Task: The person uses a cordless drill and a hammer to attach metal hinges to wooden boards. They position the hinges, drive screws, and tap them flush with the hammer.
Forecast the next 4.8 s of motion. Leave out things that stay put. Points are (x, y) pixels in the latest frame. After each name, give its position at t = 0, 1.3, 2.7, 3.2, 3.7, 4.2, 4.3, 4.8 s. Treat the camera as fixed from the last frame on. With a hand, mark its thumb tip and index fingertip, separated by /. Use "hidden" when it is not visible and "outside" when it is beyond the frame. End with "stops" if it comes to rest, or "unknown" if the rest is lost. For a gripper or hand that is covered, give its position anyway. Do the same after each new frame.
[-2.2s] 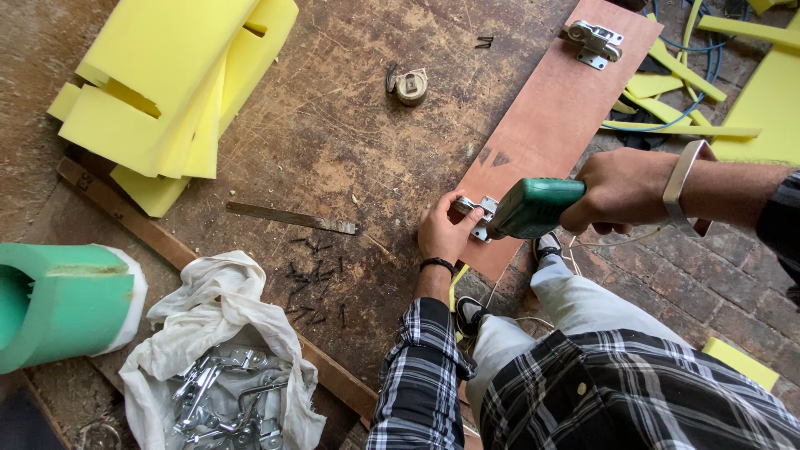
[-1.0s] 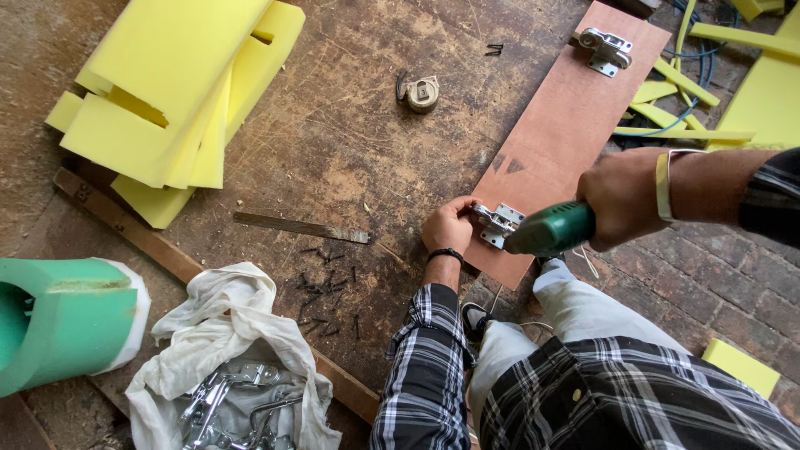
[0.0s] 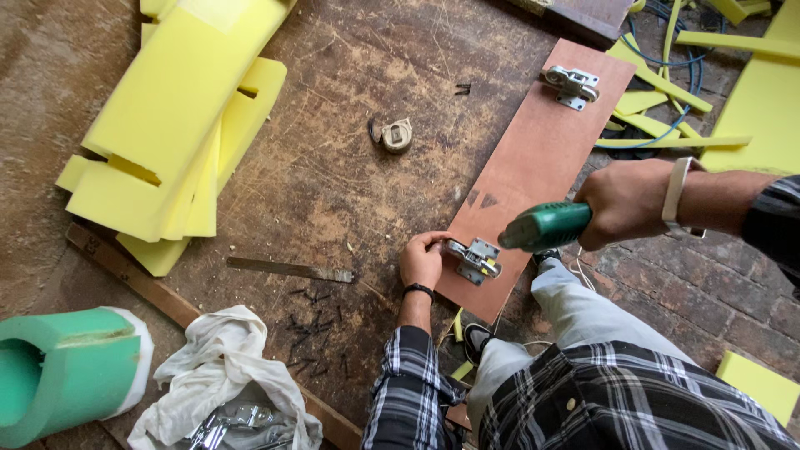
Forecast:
green electric drill: (551, 226) (555, 155) (570, 208) (578, 200) (573, 224) (563, 210) (563, 203) (554, 199)
plywood board with two metal hinges: (530, 175) (548, 158) (548, 158) (548, 158) (548, 158) (548, 158) (548, 158) (534, 155)
small black screw: (461, 94) hidden (479, 257) (493, 260) (498, 269) (504, 280) (501, 270) (510, 258)
left hand: (437, 242)/(447, 235) (430, 197)/(428, 193) (458, 256)/(463, 254) (469, 261)/(472, 259) (478, 265)/(487, 273) (450, 279)/(475, 263) (462, 278)/(474, 270) (471, 295)/(474, 296)
right hand: (590, 244)/(608, 231) (589, 174)/(599, 181) (614, 228)/(608, 237) (623, 213)/(615, 222) (621, 240)/(626, 238) (613, 225)/(602, 233) (603, 220)/(598, 225) (594, 216)/(623, 216)

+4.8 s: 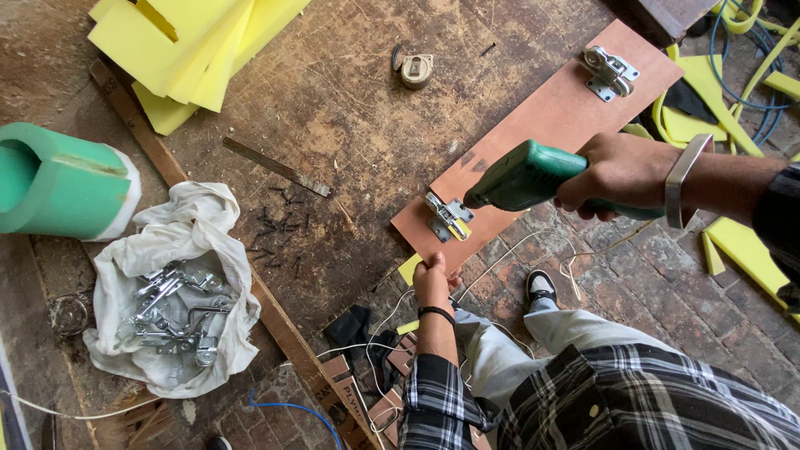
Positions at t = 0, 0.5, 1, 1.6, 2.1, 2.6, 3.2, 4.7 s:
green electric drill: (530, 177) (529, 165) (537, 153) (539, 150) (502, 159) (482, 164) (484, 167) (486, 186)
small black screw: (449, 206) (458, 195) (458, 178) (451, 179) hidden hidden hidden hidden
left hand: (439, 253)/(442, 255) (438, 251)/(426, 254) (429, 255)/(427, 263) (445, 185)/(445, 175) (430, 203)/(447, 193) (441, 211)/(451, 203) (445, 214)/(458, 203) (440, 212)/(433, 182)
right hand: (559, 205)/(587, 215) (555, 192)/(574, 202) (562, 180)/(567, 195) (563, 180)/(563, 196) (531, 183)/(562, 191) (513, 187)/(546, 188) (514, 188)/(544, 193) (525, 202)/(551, 184)

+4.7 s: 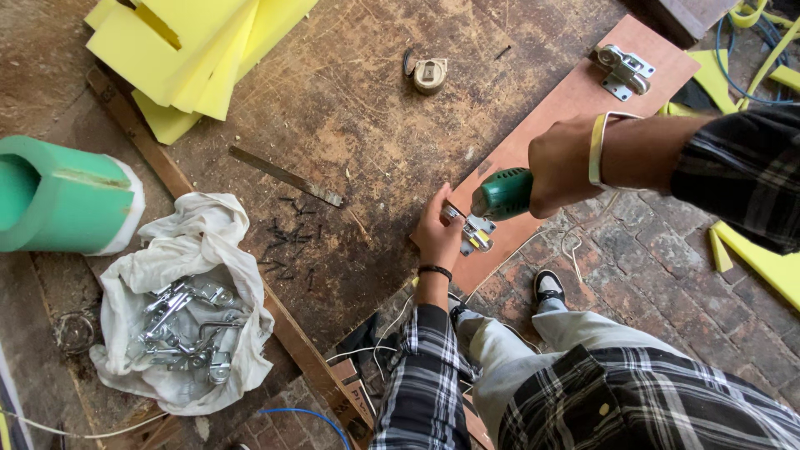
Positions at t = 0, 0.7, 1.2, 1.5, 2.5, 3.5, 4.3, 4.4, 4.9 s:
green electric drill: (505, 194) (518, 203) (520, 206) (516, 193) (533, 155) (580, 159) (585, 163) (582, 161) (585, 148)
plywood board with two metal hinges: (550, 140) (562, 143) (560, 143) (564, 139) (587, 140) (587, 140) (587, 140) (587, 140) (598, 133)
small black screw: (502, 53) (502, 53) (502, 53) (502, 53) (495, 57) (496, 204) (498, 204) (497, 202) (510, 185)
left hand: (452, 217)/(444, 187) (471, 271)/(469, 267) (473, 268)/(467, 265) (468, 262)/(464, 264) (490, 72)/(479, 65) (492, 205)/(484, 202) (484, 209)/(482, 201) (484, 206)/(481, 200) (447, 218)/(452, 198)
right hand: (547, 210)/(573, 191) (559, 222)/(591, 216) (561, 217)/(574, 196) (559, 201)/(583, 192) (556, 179)/(581, 174) (611, 183)/(599, 204) (618, 187)/(608, 209) (618, 185)/(606, 206) (616, 172)/(601, 194)

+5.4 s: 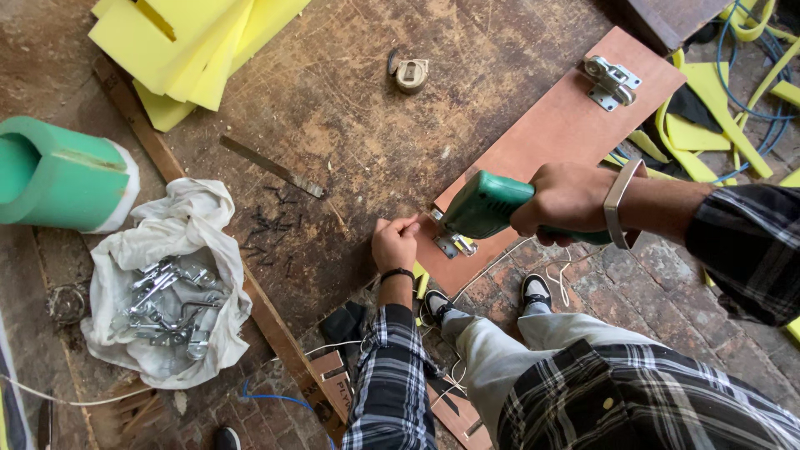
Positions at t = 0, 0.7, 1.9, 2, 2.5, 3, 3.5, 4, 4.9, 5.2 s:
green electric drill: (488, 204) (470, 208) (450, 224) (458, 233) (600, 251) (613, 215) (589, 147) (569, 88) (616, 0) (616, 0)
plywood board with two metal hinges: (545, 150) (524, 158) (538, 158) (542, 153) (558, 167) (554, 152) (572, 54) outside outside outside
wooden-handled hammer: (640, 25) (640, 25) (640, 25) (640, 25) (640, 25) (640, 25) (640, 25) (640, 25) outside outside
left hand: (417, 223)/(413, 217) (426, 217)/(422, 211) (428, 214)/(423, 212) (428, 214)/(424, 213) (413, 217)/(411, 215) (400, 222)/(396, 220) (422, 240)/(410, 208) (393, 152)/(386, 159) (419, 123)/(408, 122) (428, 122)/(409, 121)
right hand: (519, 230)/(547, 239) (507, 225)/(538, 231) (496, 231)/(514, 213) (501, 232)/(515, 214) (624, 277)/(616, 282) (622, 234)/(586, 243) (593, 175)/(556, 187) (562, 135)/(574, 131) (646, 11)/outside outside

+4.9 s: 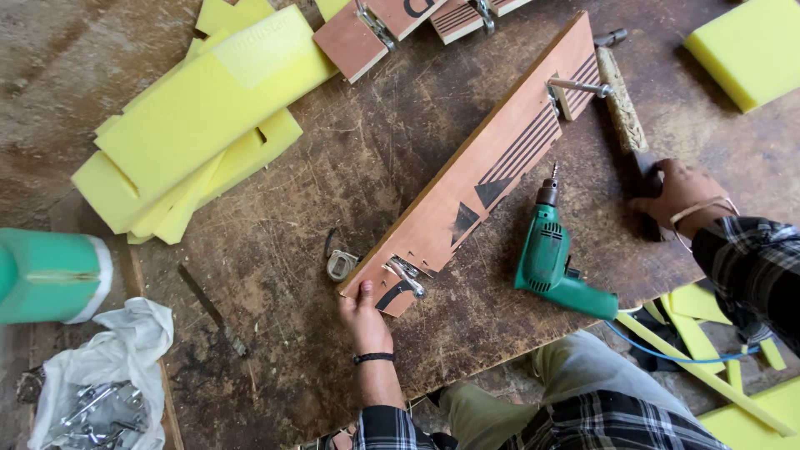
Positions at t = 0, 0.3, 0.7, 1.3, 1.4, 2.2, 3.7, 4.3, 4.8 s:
plywood board with two metal hinges: (481, 169) (483, 164) (453, 191) (440, 200) (439, 196) (446, 196) (443, 195) (435, 196) (436, 201)
wooden-handled hammer: (629, 125) (668, 105) (478, 262) (424, 304) (414, 312) (452, 303) (380, 336) (405, 338) (411, 350)
left hand: (365, 281)/(358, 274) (377, 278)/(359, 272) (344, 292)/(328, 287) (345, 286)/(333, 271) (345, 282)/(333, 269) (341, 281)/(329, 265) (340, 276)/(336, 252) (336, 278)/(329, 256) (335, 279)/(329, 256)
right hand: (629, 203)/(656, 169) (659, 194)/(668, 183) (496, 308)/(503, 288) (447, 324)/(460, 331) (443, 336)/(458, 327) (474, 327)/(491, 351) (410, 356)/(436, 371) (436, 373)/(461, 377) (434, 380)/(462, 389)

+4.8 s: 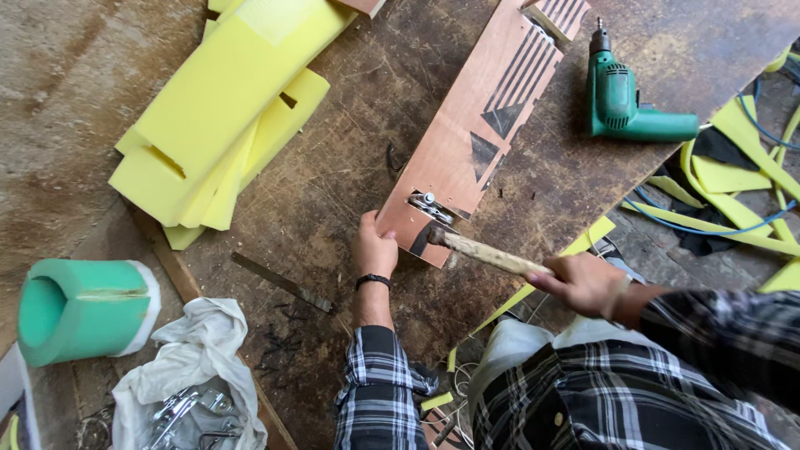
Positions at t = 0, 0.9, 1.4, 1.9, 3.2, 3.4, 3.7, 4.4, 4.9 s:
plywood board with two metal hinges: (472, 121) (477, 115) (502, 99) (511, 101) (503, 106) (500, 110) (499, 116) (505, 115) (511, 110)
wooden-handled hammer: (500, 257) (543, 258) (518, 199) stops
smartphone in orange case: hidden hidden hidden hidden (628, 169) (639, 147) (652, 160) (641, 371) hidden
right hand: (533, 279)/(558, 291) (562, 275)/(581, 260) (642, 297)/(602, 327) outside/(699, 303) (656, 248)/(589, 151) (754, 96)/(600, 128) (704, 77)/(583, 152) (698, 363)/(614, 354) (750, 348)/(727, 325)

